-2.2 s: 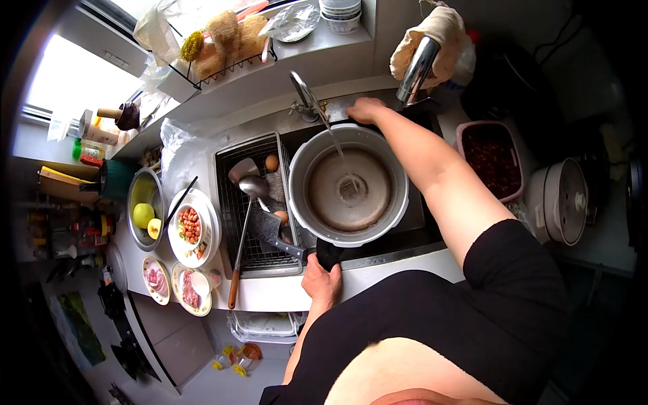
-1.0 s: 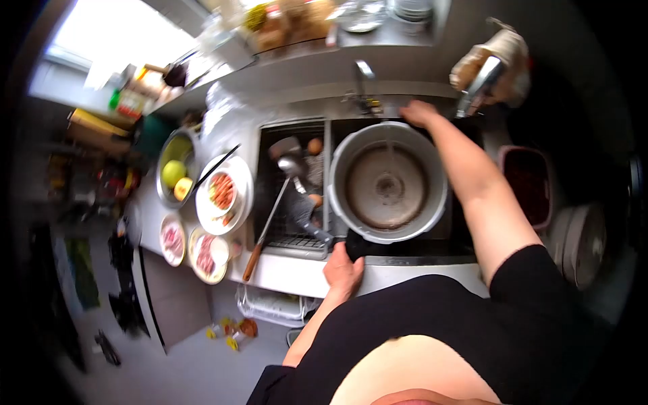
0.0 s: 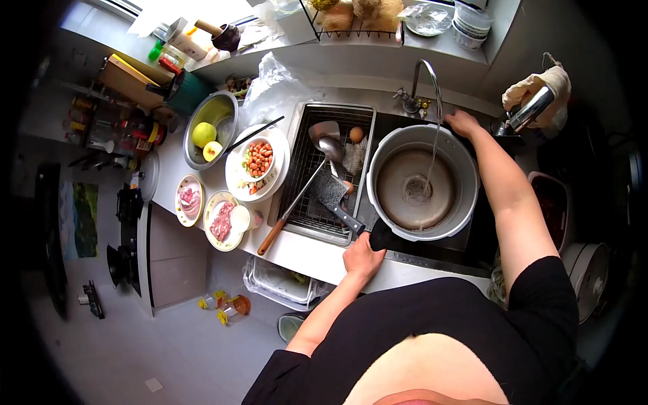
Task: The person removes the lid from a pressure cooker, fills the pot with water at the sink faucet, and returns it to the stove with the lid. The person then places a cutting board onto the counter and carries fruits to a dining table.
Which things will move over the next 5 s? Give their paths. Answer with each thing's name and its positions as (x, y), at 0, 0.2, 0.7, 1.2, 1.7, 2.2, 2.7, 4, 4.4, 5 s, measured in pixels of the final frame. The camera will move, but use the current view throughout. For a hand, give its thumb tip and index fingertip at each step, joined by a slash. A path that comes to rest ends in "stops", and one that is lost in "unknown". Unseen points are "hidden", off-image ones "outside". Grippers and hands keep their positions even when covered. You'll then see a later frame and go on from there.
right hand: (445, 116)/(455, 119) (445, 117)/(455, 119) (450, 114)/(452, 113) (444, 119)/(441, 113) (445, 121)/(445, 115) (463, 127)/(461, 117) (479, 217)/(482, 214) (454, 243)/(458, 240) stops

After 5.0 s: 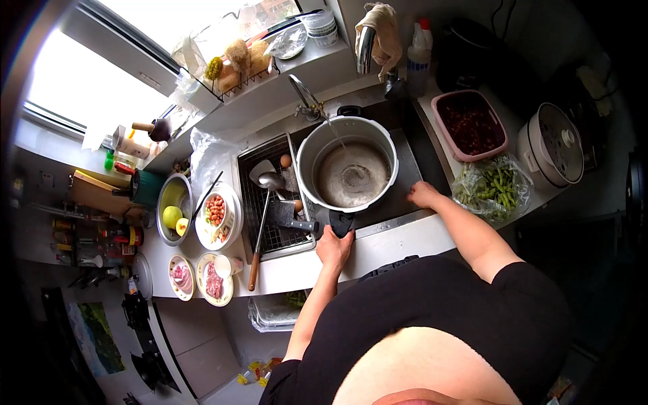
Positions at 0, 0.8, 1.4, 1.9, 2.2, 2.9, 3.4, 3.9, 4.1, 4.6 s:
right hand: (407, 199)/(412, 195) (408, 199)/(413, 196) (409, 201)/(413, 196) (409, 199)/(411, 191) (410, 167)/(413, 159) (328, 111)/(334, 100) (318, 114)/(328, 107) stops

